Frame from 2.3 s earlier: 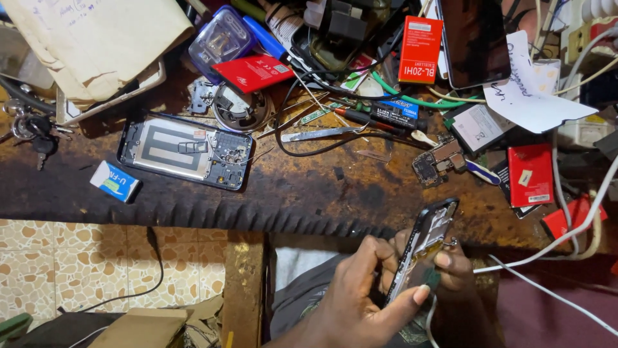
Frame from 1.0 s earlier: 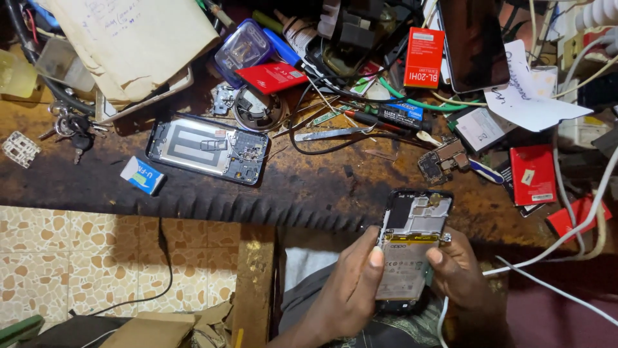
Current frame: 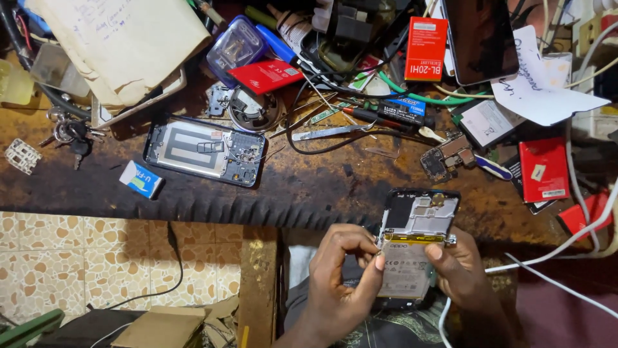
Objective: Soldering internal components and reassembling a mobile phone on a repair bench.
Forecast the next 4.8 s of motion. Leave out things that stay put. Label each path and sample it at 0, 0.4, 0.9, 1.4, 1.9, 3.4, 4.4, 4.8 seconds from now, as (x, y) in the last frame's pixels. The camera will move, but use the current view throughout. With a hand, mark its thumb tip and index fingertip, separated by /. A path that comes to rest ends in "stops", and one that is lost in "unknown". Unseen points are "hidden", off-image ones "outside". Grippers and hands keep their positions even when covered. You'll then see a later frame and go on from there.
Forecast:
opened Oppo phone with yellow-edged battery: (413, 249) (411, 254) (412, 254) (410, 259) (414, 261) (405, 241) (403, 207) (414, 234)
left hand: (379, 254)/(372, 251) (374, 251)/(369, 246) (376, 260)/(369, 257) (367, 247)/(362, 247) (375, 253)/(369, 248) (404, 244)/(410, 230) (408, 211)/(417, 200) (420, 237)/(431, 216)
right hand: (430, 246)/(408, 230) (430, 251)/(408, 235) (428, 251)/(406, 239) (426, 254)/(402, 244) (428, 255)/(405, 246) (461, 255)/(408, 225) (442, 223)/(414, 209) (468, 226)/(473, 206)

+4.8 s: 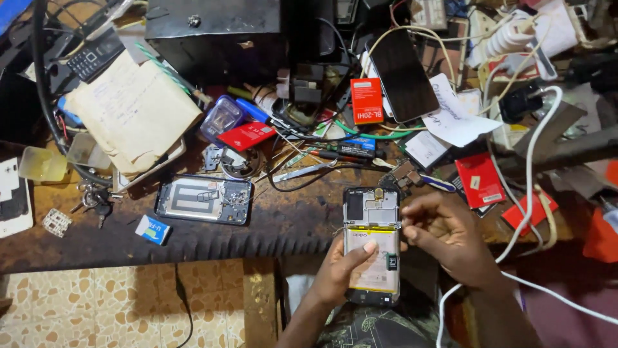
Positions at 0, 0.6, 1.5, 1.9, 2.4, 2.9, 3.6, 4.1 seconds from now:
opened Oppo phone with yellow-edged battery: (372, 246) (355, 246) (281, 263) (322, 258) (334, 247) (343, 254) (354, 251) (352, 257)
phone motherboard with metal shields: (400, 177) (400, 177) (400, 177) (397, 182) (416, 177) (403, 179) (375, 207) (383, 196)
left hand: (373, 247)/(386, 230) (354, 242)/(372, 228) (276, 262)/(294, 237) (314, 251)/(338, 232) (330, 240)/(352, 227) (335, 247)/(362, 240) (350, 242)/(374, 237) (350, 248)/(374, 243)
right hand: (408, 233)/(410, 216) (409, 206)/(402, 189) (325, 148)/(321, 139) (401, 183)/(393, 161) (418, 184)/(420, 173) (404, 194)/(413, 180) (383, 212)/(374, 187) (394, 198)/(391, 181)

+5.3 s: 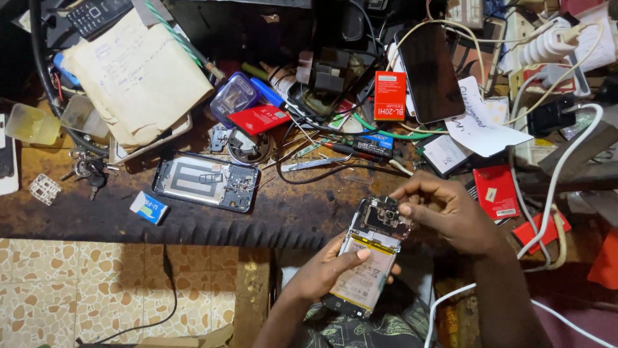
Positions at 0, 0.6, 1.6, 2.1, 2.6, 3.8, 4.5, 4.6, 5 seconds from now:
opened Oppo phone with yellow-edged battery: (369, 258) (372, 260) (370, 258) (367, 261) (370, 262) (376, 275) (379, 274) (375, 273) (373, 272)
phone motherboard with metal shields: (389, 217) (387, 220) (386, 225) (383, 229) (387, 230) (392, 245) (392, 248) (387, 248) (383, 248)
left hand: (369, 252)/(388, 244) (368, 253)/(390, 246) (372, 249)/(389, 243) (369, 250)/(388, 248) (371, 255)/(389, 251) (375, 256)/(386, 263) (377, 251)/(387, 262) (375, 251)/(385, 261) (371, 245)/(392, 252)
right hand: (401, 211)/(391, 199) (413, 214)/(403, 207) (413, 231)/(414, 221) (411, 232)/(411, 220) (416, 231)/(411, 223) (374, 248)/(378, 248) (383, 234)/(380, 241) (393, 232)/(382, 239) (397, 241)/(399, 250)

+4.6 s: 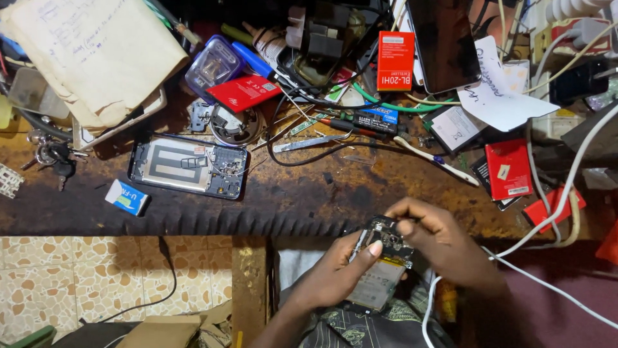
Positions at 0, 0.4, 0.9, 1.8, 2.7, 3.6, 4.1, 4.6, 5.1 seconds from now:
opened Oppo phone with yellow-edged battery: (379, 267) (376, 265) (384, 270) (372, 265) (377, 263) (377, 271) (378, 269) (371, 276) (370, 290)
phone motherboard with metal shields: (391, 240) (387, 238) (397, 242) (384, 238) (385, 234) (383, 237) (382, 239) (378, 241) (381, 254)
left hand: (379, 244)/(389, 253) (375, 238)/(396, 242) (379, 243)/(391, 257) (371, 236)/(377, 256) (392, 245)/(397, 251) (388, 247)/(380, 243) (393, 250)/(388, 262) (383, 253)/(384, 250) (377, 264)/(390, 264)
right hand: (398, 223)/(386, 228) (402, 232)/(404, 240) (391, 236)/(393, 244) (392, 226)/(383, 227) (407, 235)/(400, 249) (408, 252)/(379, 239) (406, 244)/(396, 257) (401, 261)/(395, 261) (389, 286)/(382, 273)

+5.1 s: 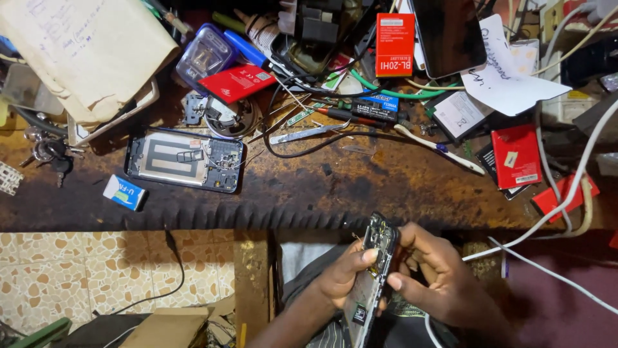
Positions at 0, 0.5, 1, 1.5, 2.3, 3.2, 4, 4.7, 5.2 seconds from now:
opened Oppo phone with yellow-edged battery: (369, 279) (377, 274) (382, 262) (384, 256) (381, 252) (386, 250) (383, 244) (376, 241) (376, 240)
phone motherboard with metal shields: (380, 243) (380, 243) (386, 233) (387, 227) (385, 230) (392, 228) (388, 227) (385, 223) (383, 216)
left hand: (378, 253)/(391, 253) (387, 260)/(392, 254) (399, 245)/(398, 234) (401, 236)/(400, 226) (395, 239)/(395, 227) (402, 237)/(400, 226) (396, 239)/(395, 231) (394, 237)/(374, 231) (394, 229)/(387, 221)
right hand: (386, 276)/(380, 263) (407, 271)/(397, 269) (409, 236)/(404, 251) (424, 233)/(398, 228) (419, 224)/(422, 247) (425, 224)/(415, 238) (419, 227)/(413, 237) (412, 225)/(410, 238) (412, 216)/(407, 230)

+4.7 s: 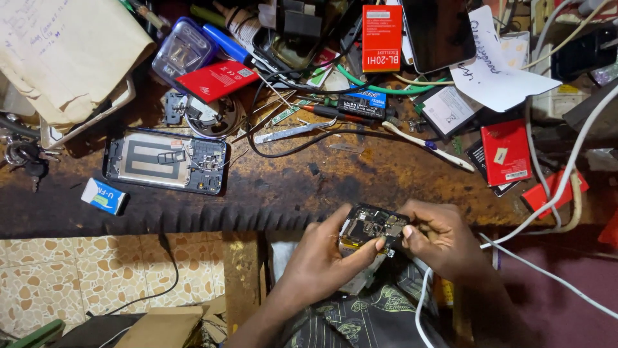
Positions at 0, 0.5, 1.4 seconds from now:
opened Oppo phone with yellow-edged battery: (367, 246) (367, 245) (361, 258)
left hand: (384, 243)/(365, 235) (384, 235)/(378, 225) (372, 232)/(376, 221)

